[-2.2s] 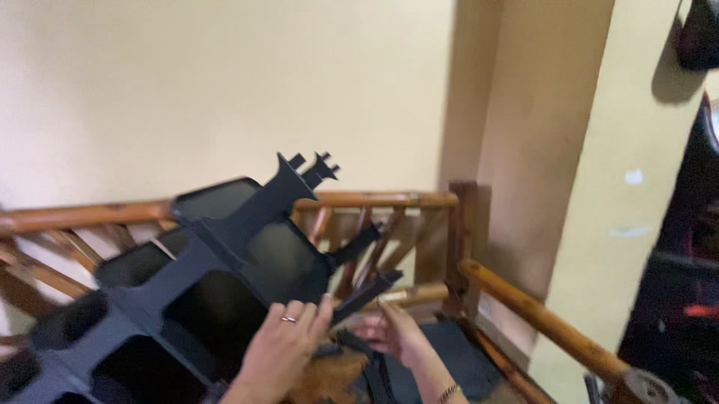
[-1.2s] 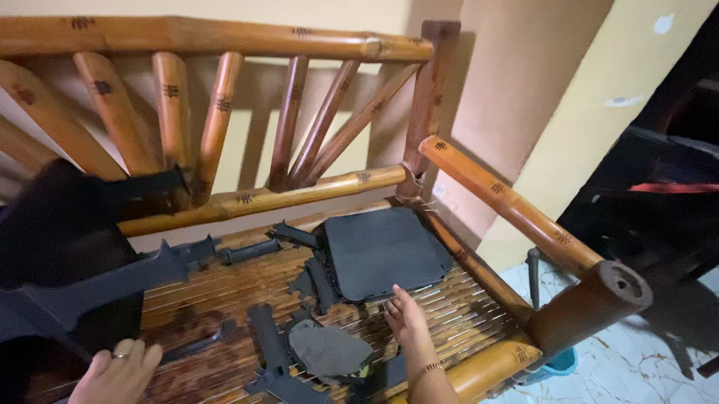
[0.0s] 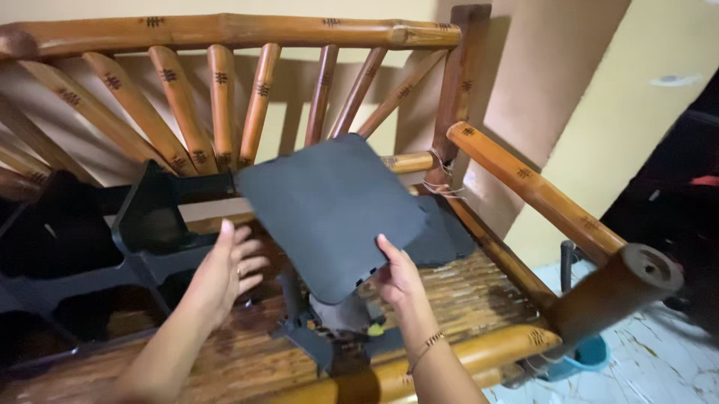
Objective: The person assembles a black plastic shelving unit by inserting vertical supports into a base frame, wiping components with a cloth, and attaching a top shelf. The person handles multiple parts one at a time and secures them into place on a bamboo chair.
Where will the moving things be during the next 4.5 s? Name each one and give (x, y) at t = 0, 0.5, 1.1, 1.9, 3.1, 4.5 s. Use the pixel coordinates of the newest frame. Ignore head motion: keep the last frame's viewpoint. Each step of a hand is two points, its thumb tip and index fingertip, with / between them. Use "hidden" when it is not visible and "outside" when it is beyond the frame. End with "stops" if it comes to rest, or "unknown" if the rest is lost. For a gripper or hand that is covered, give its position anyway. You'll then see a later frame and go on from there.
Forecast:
black square shelf panel: (328, 213) (284, 219) (314, 212) (329, 231) (337, 266) (325, 269)
green and gray cloth: (343, 312) (353, 313) (319, 243) (303, 235) (361, 195) (356, 197)
left hand: (225, 224)/(246, 232) (223, 234)/(244, 229) (294, 227)/(300, 223) (261, 234)/(282, 219) (293, 246)/(299, 247) (295, 251)/(295, 249)
right hand: (383, 238)/(376, 234) (367, 294)/(389, 308) (328, 280)/(327, 280) (286, 252)/(271, 217) (345, 179)/(366, 156) (338, 193)/(337, 182)

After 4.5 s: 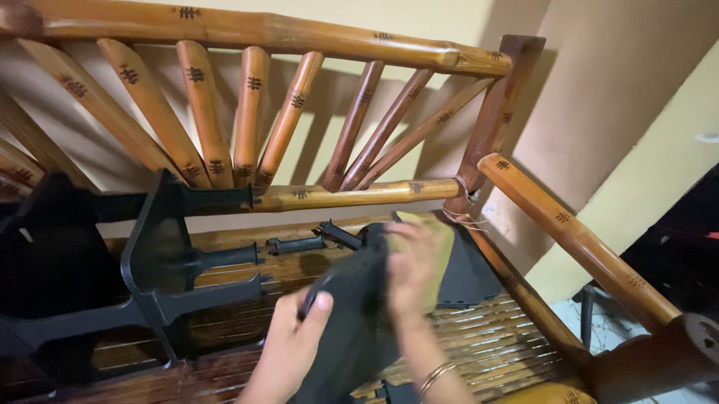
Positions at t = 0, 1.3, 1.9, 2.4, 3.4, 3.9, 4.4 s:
black square shelf panel: (351, 320) (371, 298) (391, 322) (367, 334) (371, 303) (363, 305) (363, 262)
green and gray cloth: (425, 258) (450, 264) (444, 255) (431, 225) (436, 245) (440, 260) (344, 257)
left hand: (323, 301)/(319, 295) (314, 294)/(328, 297) (358, 342)/(357, 318) (352, 338)/(342, 322) (337, 302)/(349, 293) (311, 289)/(309, 285) (320, 316)/(327, 280)
right hand: (399, 248)/(389, 229) (473, 225)/(462, 215) (475, 230)/(459, 233) (393, 257)/(388, 233) (461, 229)/(456, 224) (458, 232)/(450, 247) (335, 293)/(326, 257)

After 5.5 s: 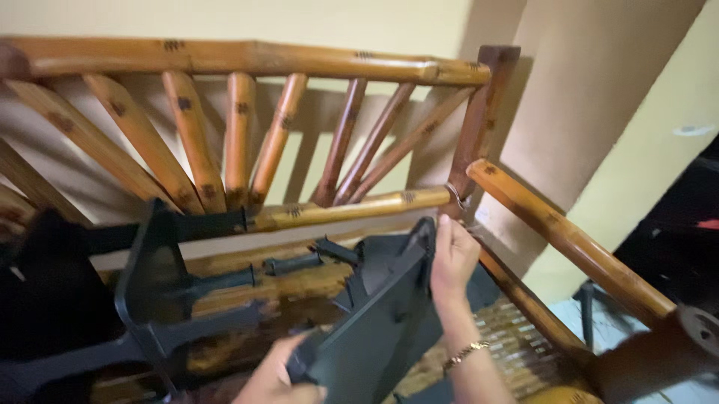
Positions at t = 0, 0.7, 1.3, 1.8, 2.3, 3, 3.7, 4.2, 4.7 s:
black square shelf panel: (376, 331) (346, 313) (320, 276) (348, 295) (395, 229) (354, 304) (364, 300) (378, 326) (349, 320)
green and gray cloth: (422, 252) (401, 251) (380, 275) (435, 265) (456, 307) (352, 313) (350, 312) (428, 262) (361, 296)
left hand: (320, 391)/(342, 342) (304, 324)/(305, 292) (285, 284)/(290, 289) (306, 315)/(313, 307) (317, 275)/(289, 249) (283, 276)/(311, 249) (287, 287)/(317, 265) (352, 370)/(358, 310) (278, 313)/(300, 311)
right hand: (445, 216)/(442, 232) (421, 201)/(416, 218) (363, 282)/(378, 263) (422, 236)/(423, 226) (450, 283)/(454, 280) (335, 344)/(319, 308) (338, 334)/(319, 301) (430, 264)/(435, 220) (351, 302)/(339, 286)

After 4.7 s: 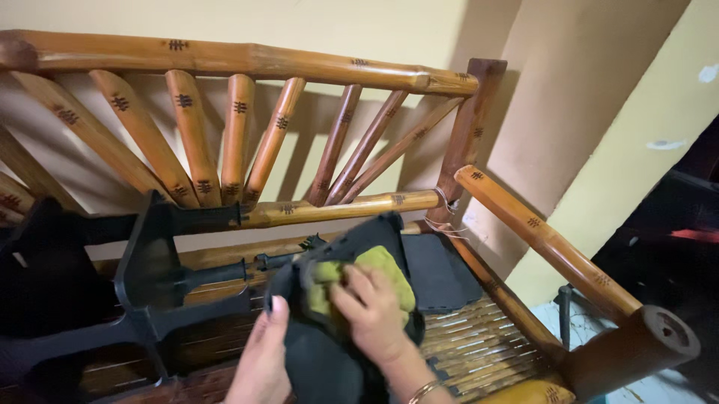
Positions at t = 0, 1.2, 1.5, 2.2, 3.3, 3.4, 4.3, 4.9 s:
black square shelf panel: (343, 314) (385, 332) (374, 333) (364, 319) (349, 331) (347, 327) (319, 294) (335, 316)
green and gray cloth: (355, 290) (431, 291) (384, 283) (338, 294) (373, 255) (379, 258) (382, 287) (409, 255)
left hand: (274, 305)/(296, 305) (277, 313)/(312, 319) (304, 299)/(311, 299) (282, 297)/(297, 295) (312, 367)/(325, 306) (309, 366)/(322, 306) (299, 351)/(293, 299) (301, 371)/(307, 327)
right hand: (345, 295)/(335, 280) (397, 289)/(396, 268) (345, 301)/(341, 273) (318, 317)/(329, 289) (377, 290)/(379, 260) (373, 289)/(382, 259) (378, 300)/(385, 281) (400, 288)/(411, 254)

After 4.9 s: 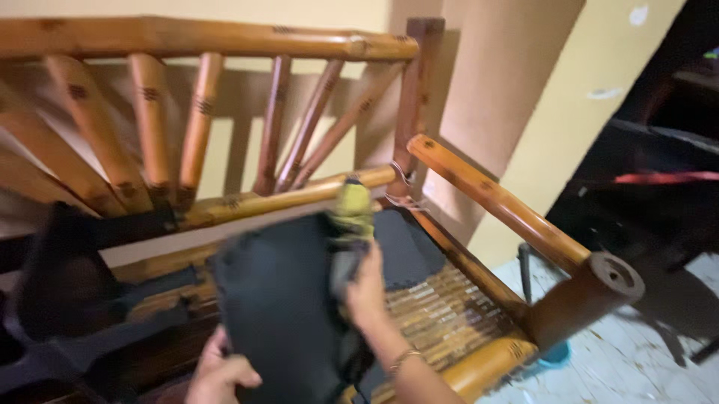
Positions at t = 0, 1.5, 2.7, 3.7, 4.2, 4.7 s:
black square shelf panel: (286, 309) (340, 225) (310, 302) (290, 323) (245, 286) (291, 210)
green and gray cloth: (352, 236) (430, 234) (246, 273) (360, 239) (361, 256) (407, 242)
left hand: (252, 372)/(257, 325) (232, 293)/(200, 275) (271, 327)/(273, 299) (220, 309)/(238, 306) (140, 293)/(170, 281) (227, 292)/(257, 296)
right hand: (345, 270)/(354, 234) (423, 236)/(419, 230) (242, 336)/(243, 268) (356, 246)/(360, 227) (352, 258)/(349, 252) (398, 230)/(379, 227)

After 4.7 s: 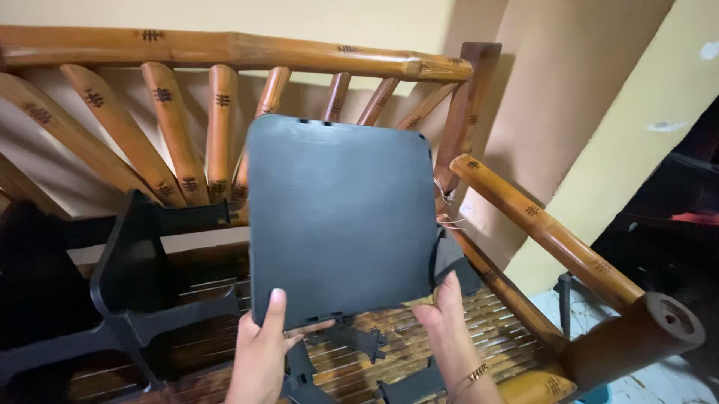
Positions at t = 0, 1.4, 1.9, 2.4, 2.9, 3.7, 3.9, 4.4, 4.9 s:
black plastic shelving unit: (67, 303) (67, 303) (67, 303) (67, 303) (67, 303) (67, 303) (67, 303) outside outside
black square shelf panel: (340, 219) (341, 309) (283, 276) (323, 298) (261, 267) (312, 230) (361, 201) (346, 222) (402, 166)
green and gray cloth: (449, 260) (274, 292) (296, 309) (259, 277) (311, 309) (394, 326) (394, 326) (394, 326) hidden
left hand: (279, 292)/(303, 298) (275, 298)/(295, 286) (152, 272)/(213, 237) (243, 277)/(276, 256) (149, 269)/(199, 249) (285, 278)/(272, 245) (176, 303)/(144, 235) (130, 337)/(123, 285) (93, 232)/(30, 153)
right hand: (442, 248)/(422, 242) (325, 307)/(322, 257) (336, 324)/(304, 317) (314, 305)/(320, 254) (338, 332)/(338, 324) (346, 310)/(329, 257) (379, 270)/(383, 238) (371, 277)/(376, 249) (414, 247)/(429, 218)

